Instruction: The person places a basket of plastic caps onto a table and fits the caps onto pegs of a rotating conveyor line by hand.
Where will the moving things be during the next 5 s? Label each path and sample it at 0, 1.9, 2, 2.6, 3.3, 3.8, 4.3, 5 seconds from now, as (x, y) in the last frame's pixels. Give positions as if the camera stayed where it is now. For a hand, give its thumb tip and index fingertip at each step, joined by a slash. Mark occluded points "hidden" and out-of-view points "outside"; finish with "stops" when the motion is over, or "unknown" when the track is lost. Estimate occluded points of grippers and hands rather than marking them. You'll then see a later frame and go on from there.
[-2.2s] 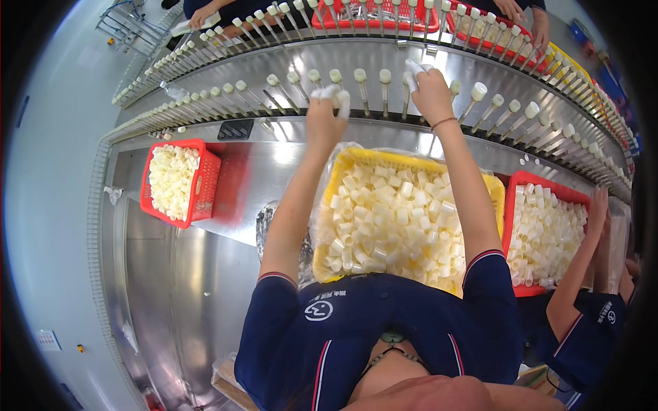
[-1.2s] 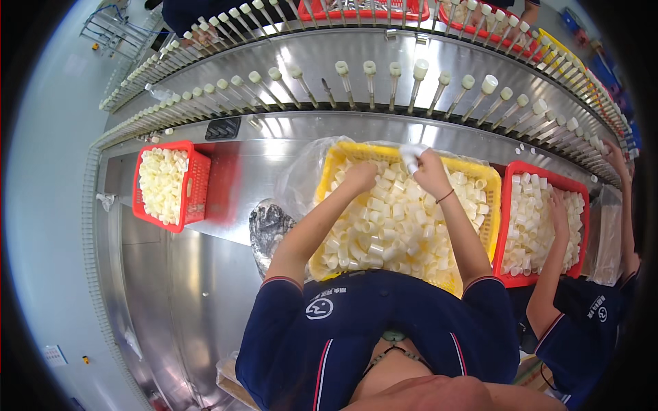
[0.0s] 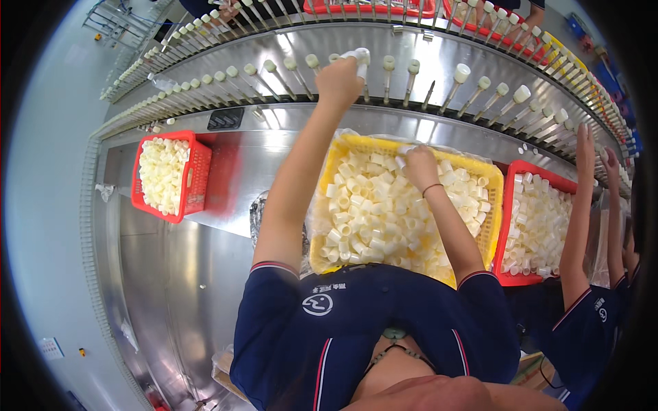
white plastic cap: hidden (385, 48) (391, 53) (465, 72) hidden hidden hidden hidden
white plastic cap: hidden hidden hidden hidden (384, 155) (369, 55) (425, 60) hidden
left hand: (361, 69)/(355, 62) (387, 55)/(383, 44) (403, 60)/(395, 50) (444, 152)/(440, 139) (398, 162)/(401, 144) (375, 64)/(367, 47) (419, 188)/(423, 179) (386, 135)/(381, 120)
right hand: (402, 158)/(402, 154) (464, 71)/(474, 70) (480, 75)/(489, 74) (452, 167)/(456, 155) (438, 70)/(442, 55) (470, 102)/(484, 85) (447, 189)/(456, 183) (426, 74)/(428, 55)

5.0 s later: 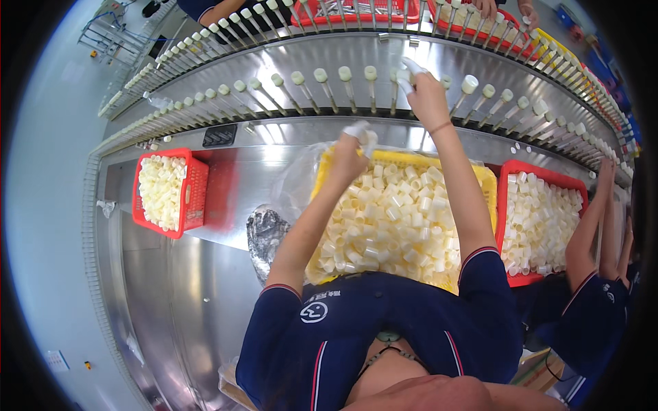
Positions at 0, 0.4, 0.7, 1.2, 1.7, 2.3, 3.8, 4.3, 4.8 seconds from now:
white plastic cap: (365, 139) (325, 71) (361, 69) (361, 69) hidden hidden hidden hidden hidden
white plastic cap: hidden hidden hidden hidden (356, 130) (364, 69) hidden hidden hidden
white plastic cap: hidden hidden hidden hidden hidden hidden (319, 75) (376, 72) (376, 72)
left hand: (371, 143)/(366, 130) (336, 74)/(323, 65) (391, 127)/(387, 117) (411, 191)/(414, 185) (362, 139)/(358, 123) (367, 75)/(362, 67) (321, 73)/(317, 69) (382, 186)/(380, 181) (387, 199)/(392, 190)
right hand: (404, 82)/(404, 63) (428, 93)/(432, 75) (435, 167)/(439, 159) (423, 145)/(429, 128) (365, 75)/(362, 59) (403, 76)/(410, 61) (423, 96)/(426, 80) (399, 181)/(398, 175) (399, 112)/(398, 93)

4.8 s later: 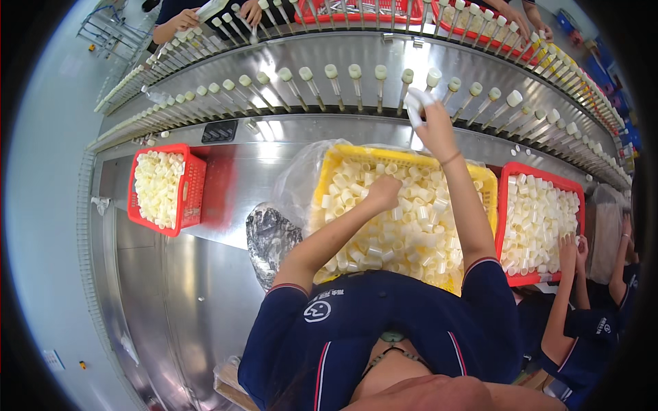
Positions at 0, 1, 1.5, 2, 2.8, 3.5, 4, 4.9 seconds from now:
white plastic cap: hidden (333, 71) (401, 72) (401, 72) hidden hidden hidden hidden
white plastic cap: hidden hidden hidden hidden (345, 67) (414, 74) (414, 74) hidden
white plastic cap: hidden hidden hidden hidden hidden hidden (339, 127) (393, 71)
left hand: (392, 197)/(396, 189) (341, 72)/(333, 64) (401, 129)/(395, 113) (393, 197)/(393, 188) (352, 86)/(345, 77) (379, 186)/(377, 177) (343, 127)/(332, 116) (373, 174)/(374, 171)
right hand: (411, 111)/(411, 92) (445, 101)/(451, 88) (412, 179)/(416, 179) (396, 91)/(396, 71) (404, 161)/(408, 158) (398, 173)/(400, 164) (396, 83)/(396, 68) (394, 187)/(391, 178)

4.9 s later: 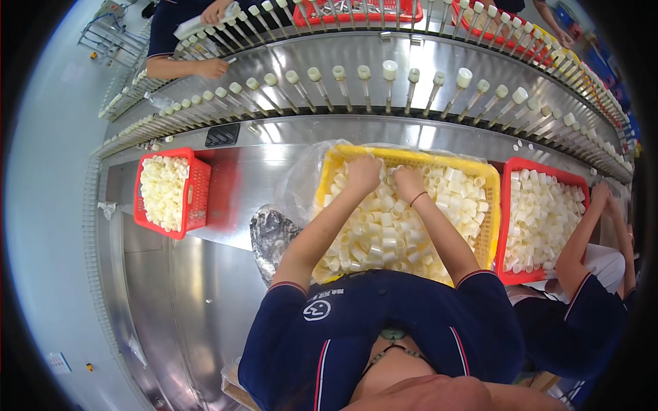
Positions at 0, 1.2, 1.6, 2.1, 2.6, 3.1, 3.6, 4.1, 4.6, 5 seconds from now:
white plastic cap: hidden (351, 68) (389, 68) (389, 68) hidden hidden hidden hidden hidden hidden
white plastic cap: hidden hidden hidden (335, 127) (353, 57) (409, 69) (409, 69) hidden hidden hidden
white plastic cap: hidden hidden hidden hidden hidden hidden hidden (361, 182) (353, 177) (336, 167)
left hand: (375, 172)/(375, 168) (353, 82)/(348, 69) (363, 185)/(366, 179) (343, 131)/(339, 121) (367, 67)/(356, 59) (381, 172)/(381, 163) (380, 197)/(382, 191) (359, 183)/(367, 174) (354, 179)/(364, 167) (331, 167)/(342, 159)
right hand: (396, 183)/(393, 175) (404, 129)/(408, 124) (378, 173)/(379, 169) (376, 179)/(377, 169) (438, 104)/(445, 96) (476, 77)/(481, 64) (507, 83)/(514, 81) (427, 184)/(428, 184) (439, 140)/(445, 129) (407, 58)/(409, 54)

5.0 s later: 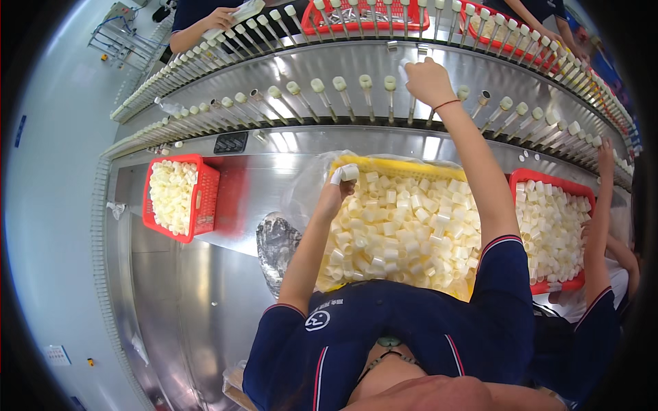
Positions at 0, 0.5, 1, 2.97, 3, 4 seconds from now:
white plastic cap: (349, 173) (371, 76) (440, 83) hidden hidden hidden
left hand: (345, 172)/(354, 166) (374, 86)/(371, 75) (430, 104)/(436, 95) (439, 99)/(438, 91) (446, 103)/(444, 96) (425, 191)/(427, 183)
right hand: (409, 77)/(410, 74) (436, 171)/(435, 161) (413, 204)/(415, 196) (476, 138)/(483, 128) (484, 127)/(491, 116) (442, 178)/(447, 169)

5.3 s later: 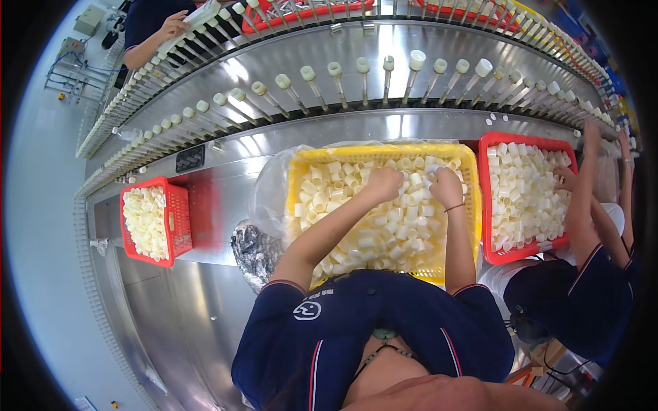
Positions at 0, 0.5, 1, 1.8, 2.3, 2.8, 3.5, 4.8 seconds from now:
white plastic cap: hidden (424, 147) (435, 60) hidden hidden hidden hidden hidden
white plastic cap: hidden hidden hidden (420, 163) (434, 113) (427, 64) hidden hidden
left hand: (394, 191)/(394, 185) (398, 190)/(394, 182) (370, 174)/(369, 161) (400, 156)/(405, 146) (392, 179)/(397, 165) (337, 80)/(330, 70) (392, 79)/(392, 63) (328, 71)/(324, 62)
right hand: (428, 180)/(430, 173) (419, 151)/(414, 139) (428, 62)/(430, 53) (416, 169)/(422, 156) (433, 120)/(440, 107) (424, 82)/(431, 67) (399, 195)/(400, 187) (394, 198)/(397, 192)

